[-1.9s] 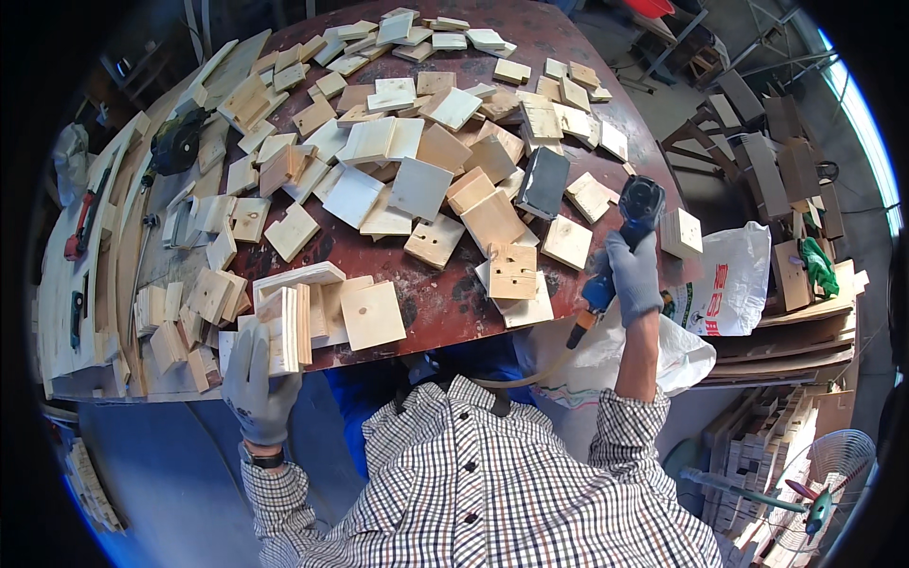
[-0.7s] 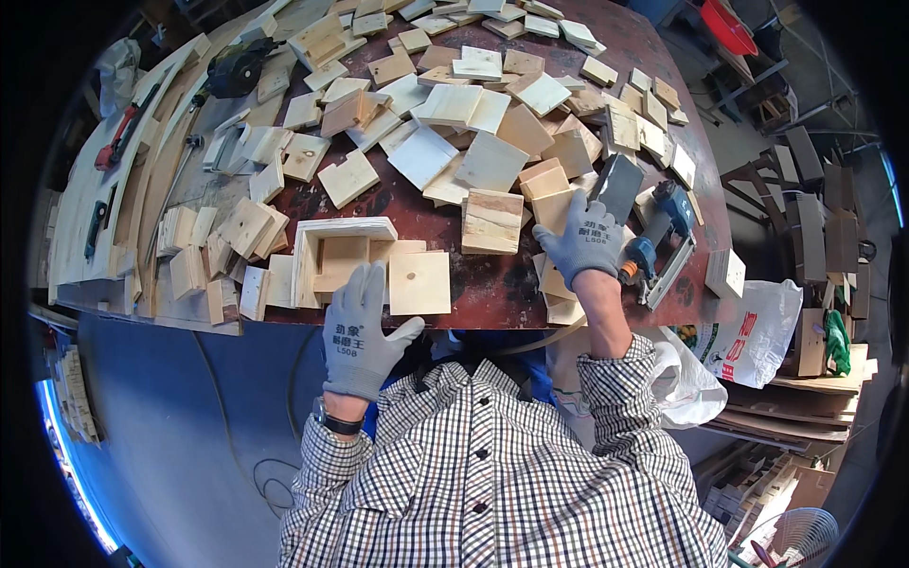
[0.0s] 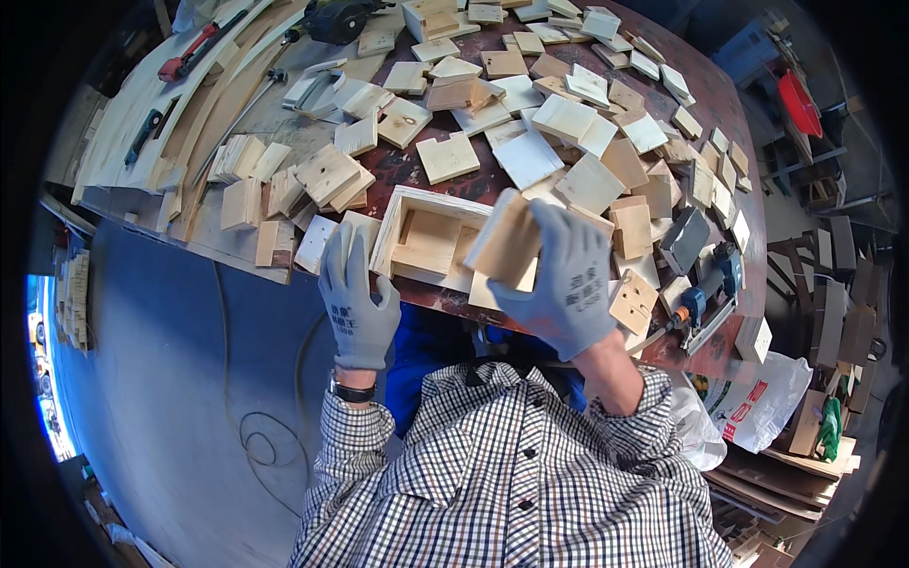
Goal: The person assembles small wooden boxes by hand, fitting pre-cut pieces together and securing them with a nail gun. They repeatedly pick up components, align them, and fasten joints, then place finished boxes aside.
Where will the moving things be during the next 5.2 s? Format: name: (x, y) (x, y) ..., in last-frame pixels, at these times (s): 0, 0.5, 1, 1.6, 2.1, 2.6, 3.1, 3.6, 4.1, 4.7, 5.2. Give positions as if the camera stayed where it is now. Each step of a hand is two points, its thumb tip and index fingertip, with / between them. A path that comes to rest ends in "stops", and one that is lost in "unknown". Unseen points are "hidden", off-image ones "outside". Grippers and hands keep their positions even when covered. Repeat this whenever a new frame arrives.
pale wood square with a knot: (494, 287) (494, 287) (494, 287) (504, 272) (486, 271) (515, 256) (458, 259) (451, 248) (438, 245) (434, 241) (422, 239)
reddish-tan wood square: (504, 240) (433, 241) (429, 242) (424, 238) (416, 235) (432, 242) (427, 256) hidden hidden hidden hidden
left hand: (380, 278)/(362, 231) (414, 281)/(411, 230) (408, 268)/(406, 224) (394, 269)/(406, 226) (382, 268)/(400, 226) (402, 271)/(411, 227) (436, 291)/(403, 222) (436, 289)/(424, 235) (417, 287)/(413, 224) (401, 281)/(399, 221) (417, 281)/(398, 220)
right hand: (512, 274)/(545, 205) (458, 291)/(474, 242) (442, 279)/(462, 252) (469, 306)/(523, 236) (495, 302)/(499, 233) (497, 304)/(525, 214) (458, 295)/(464, 212) (465, 295)/(499, 241) (441, 293)/(484, 248) (434, 298)/(469, 259) (443, 309)/(454, 260)

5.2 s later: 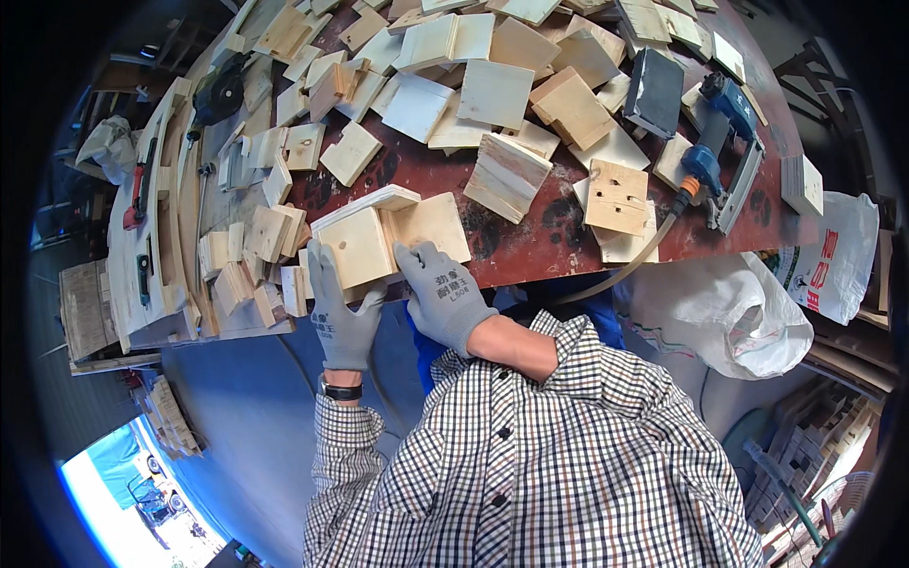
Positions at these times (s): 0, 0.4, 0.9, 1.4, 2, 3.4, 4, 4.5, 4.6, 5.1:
pale wood square with a knot: (355, 248) (359, 244) (362, 239) (454, 244) (425, 238) stops
reddish-tan wood square: hidden hidden hidden (378, 236) (372, 241) (540, 249) (533, 253) stops
wood square with dark holes: (616, 197) (616, 197) (616, 197) (616, 197) (616, 197) (616, 197) (574, 173) (371, 248) (375, 247) (368, 247)
left hand: (381, 282)/(326, 244) (384, 275)/(332, 237) (398, 262)/(324, 231) (397, 272)/(359, 237) (392, 275)/(330, 246) (378, 279)/(352, 256) (391, 275)/(327, 250) (392, 279)/(344, 245) (385, 282)/(357, 244) (385, 282)/(348, 248)
right hand: (417, 295)/(403, 246) (425, 277)/(410, 235) (381, 222)/(407, 229) (479, 236)/(495, 243) (393, 280)/(392, 239) (570, 272)/(596, 241) (584, 230)/(595, 138) (403, 279)/(392, 227) (427, 276)/(436, 224) (402, 275)/(382, 229)

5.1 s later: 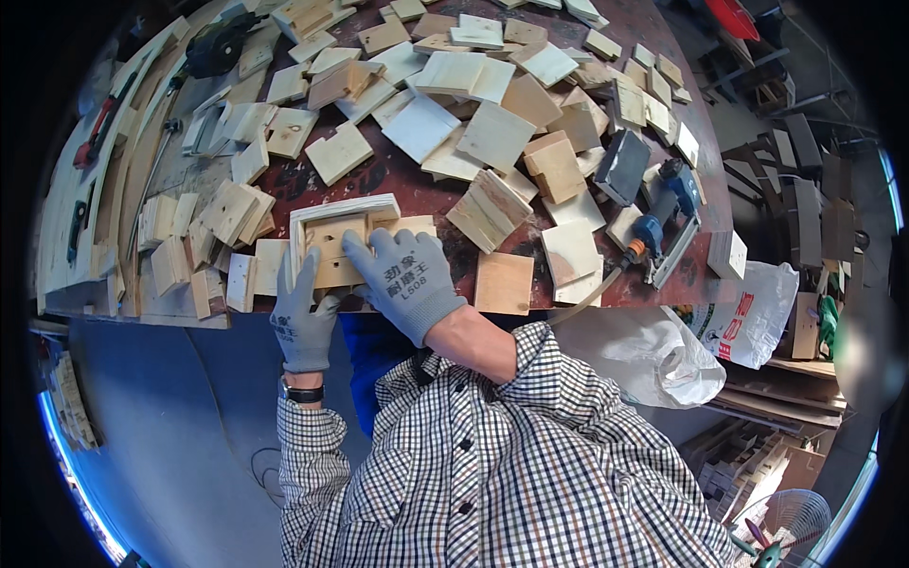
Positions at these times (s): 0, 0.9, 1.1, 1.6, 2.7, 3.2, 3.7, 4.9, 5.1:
wood square with dark holes: (337, 251) (587, 230) (579, 223) hidden hidden (581, 230) stops
tan wood square with a serrated edge: (530, 102) (530, 102) (530, 102) (530, 102) (530, 102) (518, 104) (553, 93) (339, 253) (340, 252)
right hand: (364, 287)/(355, 237) (588, 265)/(597, 247) (582, 246)/(602, 220) (543, 195)/(577, 155) (534, 171)/(560, 156) (539, 104)/(552, 99) (586, 114)/(576, 109) (363, 290)/(355, 244) (363, 289)/(352, 241)

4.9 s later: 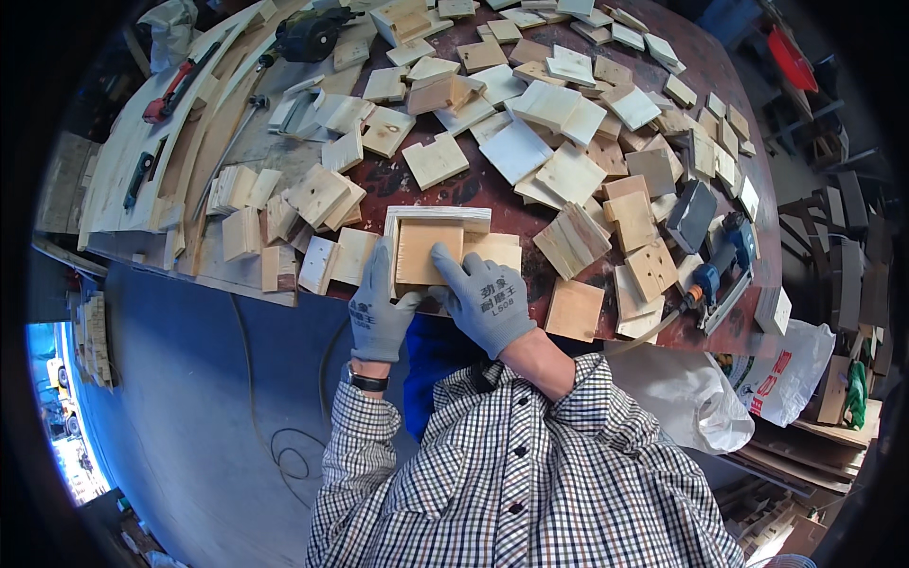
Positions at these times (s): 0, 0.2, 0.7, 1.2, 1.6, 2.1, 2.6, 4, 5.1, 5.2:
pale wood square with a knot: (494, 256) (494, 256) (494, 256) (494, 256) (489, 270) (490, 264) (428, 248) (428, 242) (501, 267) (491, 266)
left hand: (417, 290)/(384, 242) (412, 291)/(404, 248) (406, 292)/(403, 250) (421, 290)/(414, 247) (421, 291)/(414, 245) (430, 287)/(396, 236) (415, 290)/(409, 238) (428, 278)/(399, 230) (411, 281)/(405, 244) (416, 282)/(405, 244)
right hand: (441, 294)/(442, 249) (441, 292)/(440, 246) (446, 297)/(436, 248) (493, 264)/(482, 222) (500, 290)/(510, 239) (491, 311)/(502, 241) (430, 288)/(446, 219) (456, 287)/(447, 215) (513, 312)/(527, 273) (535, 314)/(555, 280)

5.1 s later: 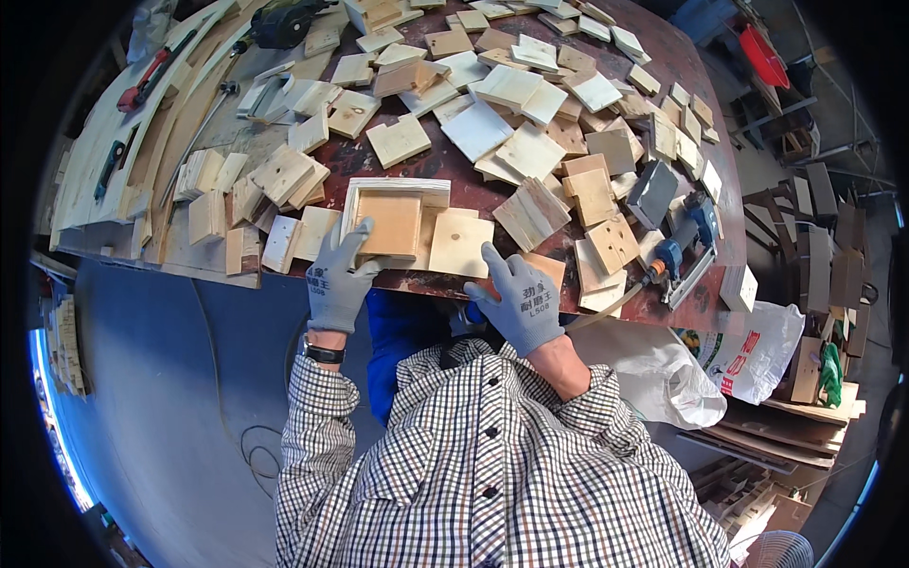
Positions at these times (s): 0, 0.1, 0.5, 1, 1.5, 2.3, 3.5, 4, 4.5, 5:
blue pneumatic nail gun: (686, 241) (686, 241) (686, 241) (686, 241) (686, 241) (686, 241) (687, 240) (686, 236) (693, 232) (758, 232)
tan wood square with a serrated edge: (388, 226) (386, 225) (381, 224) (381, 224) (381, 223) (475, 265) (475, 258) stops
left hand: (372, 260)/(366, 222) (378, 260)/(366, 221) (369, 258)/(350, 216) (373, 260)/(354, 216) (370, 255)/(351, 216) (387, 266)/(325, 222) (383, 264)/(345, 231) (388, 262)/(334, 220) (395, 261)/(346, 223) (399, 263)/(353, 223)
right hand: (474, 288)/(489, 248) (497, 288)/(516, 253) (453, 295)/(464, 266) (406, 264)/(421, 263) (405, 262)/(421, 255) (492, 271)/(483, 267) (696, 245)/(708, 244) (668, 214)/(675, 226) (677, 221)/(678, 225) (742, 243)/(742, 223)

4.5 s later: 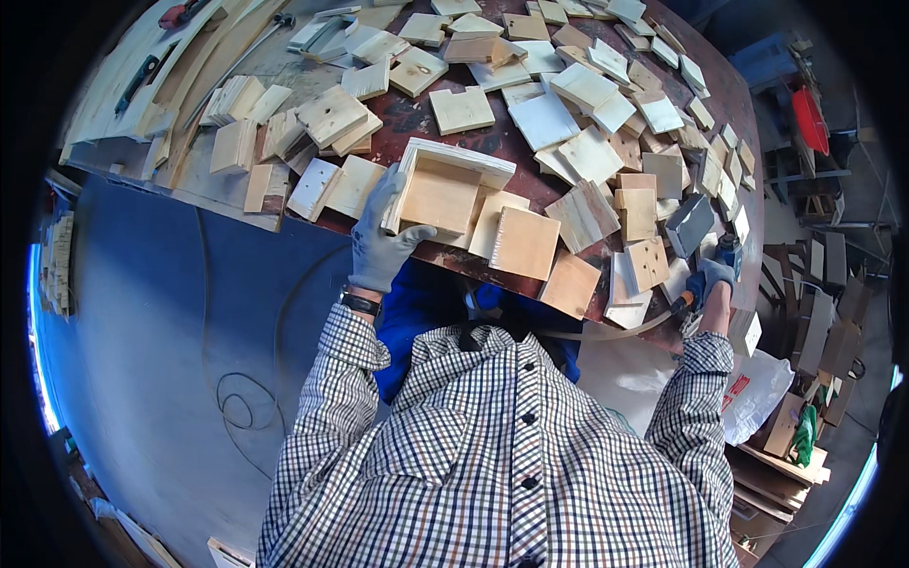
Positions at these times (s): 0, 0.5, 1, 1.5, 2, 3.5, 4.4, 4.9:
blue pneumatic nail gun: (716, 273) (787, 290) (564, 190) (547, 187) (539, 189) (489, 196) (712, 304) (694, 328)
tan wood square with a serrated edge: (524, 243) (524, 243) (524, 243) (524, 243) (524, 243) hidden (536, 241) (461, 198)
left hand: (438, 231)/(397, 179) (442, 233)/(406, 181) (447, 233)/(413, 180) (450, 235)/(417, 181) (452, 237)/(415, 184) (453, 238)/(421, 182) (525, 307)/(546, 239) (449, 233)/(483, 159)
right hand: (704, 258)/(705, 263) (774, 297)/(776, 279) (557, 218)/(551, 216) (536, 208)/(529, 197) (530, 225)/(534, 223) (480, 232)/(470, 214) (677, 315)/(678, 307) (650, 338)/(661, 327)

